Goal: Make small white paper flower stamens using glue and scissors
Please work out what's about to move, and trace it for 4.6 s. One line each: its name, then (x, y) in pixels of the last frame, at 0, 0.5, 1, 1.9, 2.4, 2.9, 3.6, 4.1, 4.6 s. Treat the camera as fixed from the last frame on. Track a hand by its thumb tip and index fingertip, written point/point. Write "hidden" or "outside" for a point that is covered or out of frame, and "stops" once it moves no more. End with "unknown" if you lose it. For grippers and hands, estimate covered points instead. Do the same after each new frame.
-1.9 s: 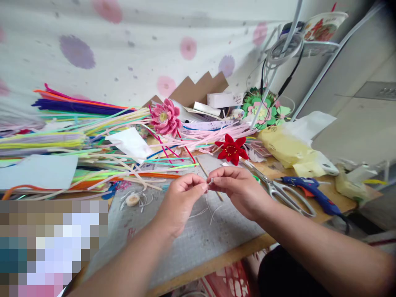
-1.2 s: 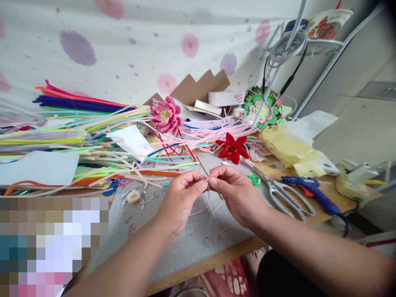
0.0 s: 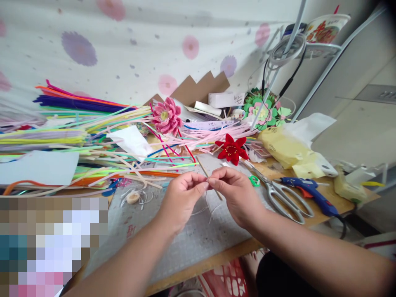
thin rolled white paper stamen: (207, 181) (214, 187) (215, 197) (214, 192) (215, 189) (213, 189) (239, 201) (336, 240) outside
left hand: (210, 182)/(209, 184) (213, 188)/(212, 194) (215, 198)/(216, 202) (211, 193)/(216, 200) (211, 189)/(212, 198) (211, 191)/(214, 195) (208, 189)/(204, 192) (250, 218)/(250, 209) outside
right hand: (208, 181)/(212, 182) (216, 187)/(211, 184) (217, 198)/(218, 201) (214, 192)/(220, 191) (220, 180)/(218, 188) (213, 188)/(216, 193) (247, 201)/(245, 208) (377, 254)/(334, 231) unknown

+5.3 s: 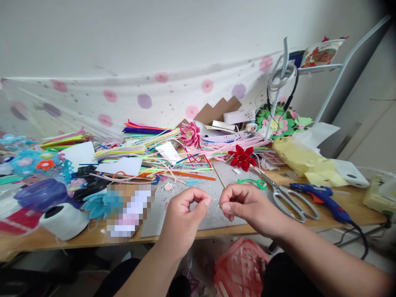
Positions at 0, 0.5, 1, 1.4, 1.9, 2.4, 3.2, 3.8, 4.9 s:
thin rolled white paper stamen: (217, 206) (215, 201) (209, 205) (205, 200) (207, 198) (219, 200) (209, 198) (213, 208) (211, 184)
left hand: (209, 199)/(211, 205) (210, 203)/(213, 201) (205, 205)/(209, 213) (200, 197)/(201, 201) (197, 197)/(200, 207) (207, 214)/(211, 219) (213, 198)/(210, 200) (213, 207)/(213, 214) (211, 185)/(210, 190)
right hand: (219, 207)/(224, 210) (214, 199)/(221, 198) (207, 205)/(217, 207) (209, 200)/(209, 201) (213, 192)/(217, 198) (222, 185)/(226, 190) (218, 208)/(216, 210) (212, 201)/(208, 196) (225, 183)/(222, 183)

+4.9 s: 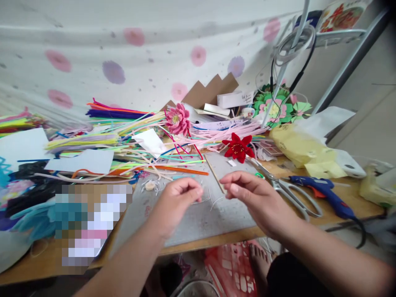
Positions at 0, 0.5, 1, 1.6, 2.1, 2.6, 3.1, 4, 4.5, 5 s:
thin rolled white paper stamen: (203, 188) (204, 174) (200, 170) (210, 178) (210, 180) (226, 201) (206, 187) (209, 188) (209, 189) (199, 185)
small white paper scrap: hidden hidden hidden hidden hidden hidden hidden hidden (258, 151) (210, 165)
left hand: (203, 190)/(202, 197) (206, 170)/(204, 174) (202, 167)/(199, 170) (210, 179)/(209, 183) (211, 181)/(209, 184) (223, 204)/(223, 209) (205, 188)/(205, 193) (209, 187)/(197, 194) (207, 189)/(199, 192) (203, 173)/(197, 185)

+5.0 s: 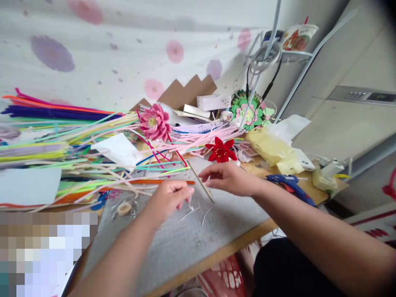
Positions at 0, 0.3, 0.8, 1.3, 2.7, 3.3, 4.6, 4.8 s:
thin rolled white paper stamen: (191, 204) (187, 191) (178, 182) hidden hidden hidden hidden hidden
white paper sheet with a cut-out corner: (28, 187) (28, 187) (28, 187) (28, 187) (28, 187) (28, 187) (22, 142) (139, 141)
small white paper scrap: (201, 179) (193, 189) (196, 178) (198, 167) (233, 165) stops
left hand: (194, 189)/(188, 204) (189, 181)/(187, 193) (177, 171)/(181, 179) (187, 184)/(194, 177) (204, 204)/(201, 220) (204, 208)/(209, 215) unknown
right hand: (206, 185)/(199, 180) (190, 205)/(178, 188) (202, 186)/(200, 186) (193, 179)/(189, 178) (186, 198)/(174, 194) (190, 196)/(197, 197) (54, 142)/(58, 139) (165, 134)/(167, 129)

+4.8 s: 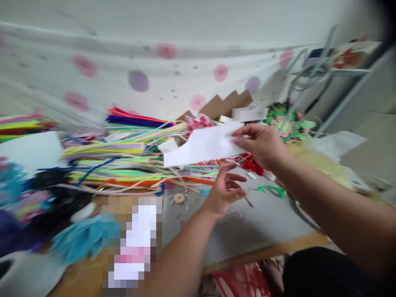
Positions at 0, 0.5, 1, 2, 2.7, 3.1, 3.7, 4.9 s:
white paper sheet with a cut-out corner: (207, 144) (236, 167) (245, 168) (268, 170) outside outside (335, 296) (324, 291)
large silver scissors: (297, 206) (297, 206) (297, 198) (333, 232) outside outside outside outside
left hand: (253, 192)/(241, 171) (234, 170)/(233, 175) (241, 173)/(237, 176) (252, 180)/(254, 184) (286, 272)/(276, 262) (299, 273)/(292, 273) (320, 282)/(283, 243) (312, 279)/(301, 259)
right hand: (232, 140)/(231, 137) (323, 183)/(316, 183) (322, 209)/(314, 202) (390, 233)/(320, 212) unknown

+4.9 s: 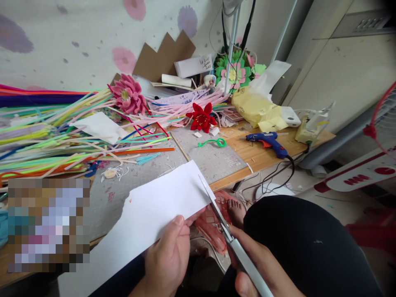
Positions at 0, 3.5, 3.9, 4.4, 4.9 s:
white paper sheet with a cut-out corner: (147, 219) outside outside stops
large silver scissors: (233, 241) (217, 201) (226, 202) (234, 156) (210, 150)
narrow flat white paper strip: hidden (197, 176) (197, 176) (195, 175) (161, 152)
left hand: (185, 210)/(179, 197) outside (185, 179)/(187, 166) (210, 195)/(214, 193) (166, 144)/(167, 149)
right hand: (237, 287)/(215, 227) (221, 191)/(207, 209) (226, 187)/(211, 197) (220, 159)/(221, 157) (206, 149)/(209, 145)

